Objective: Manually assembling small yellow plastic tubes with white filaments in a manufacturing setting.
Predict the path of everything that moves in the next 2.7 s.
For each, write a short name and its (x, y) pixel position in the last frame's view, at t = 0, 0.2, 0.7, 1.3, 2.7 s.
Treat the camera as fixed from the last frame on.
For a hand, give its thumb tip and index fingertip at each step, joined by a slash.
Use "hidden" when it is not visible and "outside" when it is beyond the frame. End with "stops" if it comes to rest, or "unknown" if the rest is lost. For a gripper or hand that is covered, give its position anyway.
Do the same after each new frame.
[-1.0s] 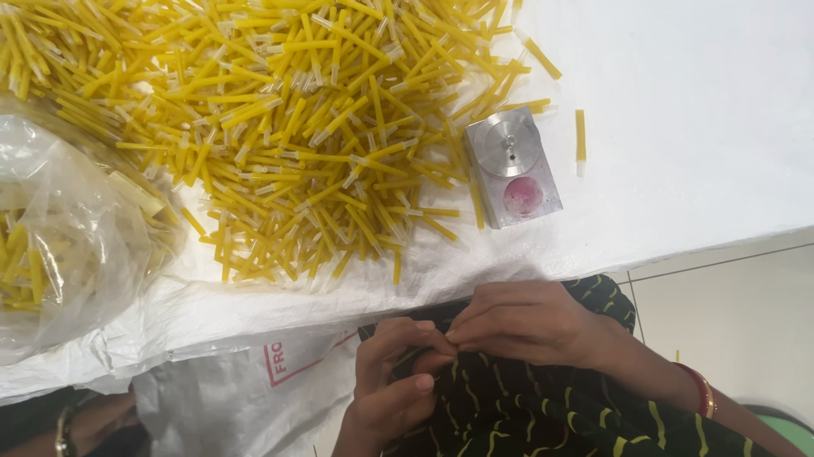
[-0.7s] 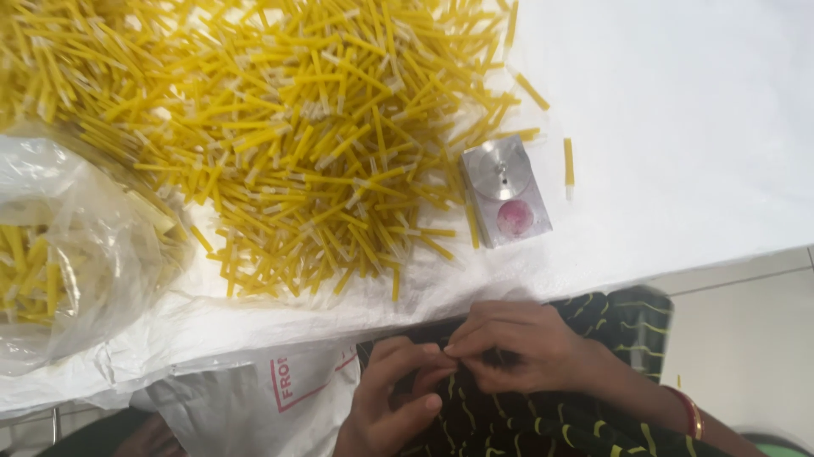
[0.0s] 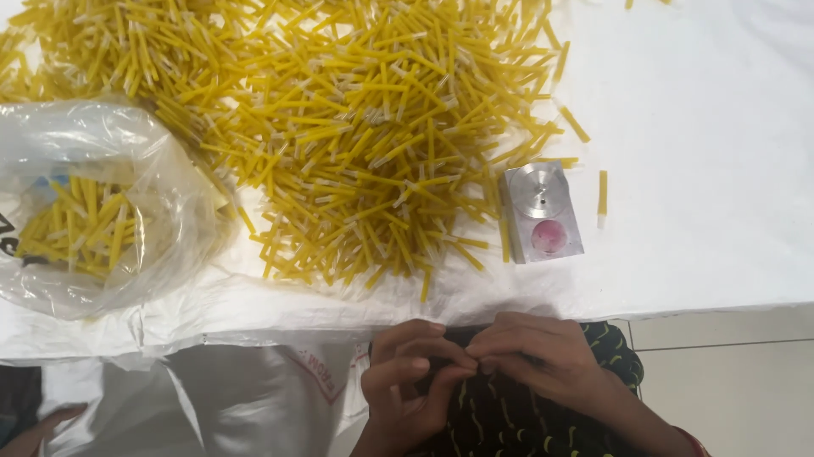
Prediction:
left hand: (470, 368)/(417, 359) (467, 365)/(419, 360) (466, 364)/(421, 367) (453, 366)/(419, 361) (411, 419)/(371, 326)
right hand: (486, 364)/(480, 349) (486, 364)/(476, 347) (481, 364)/(477, 352) (471, 370)/(467, 355) (469, 415)/(478, 373)

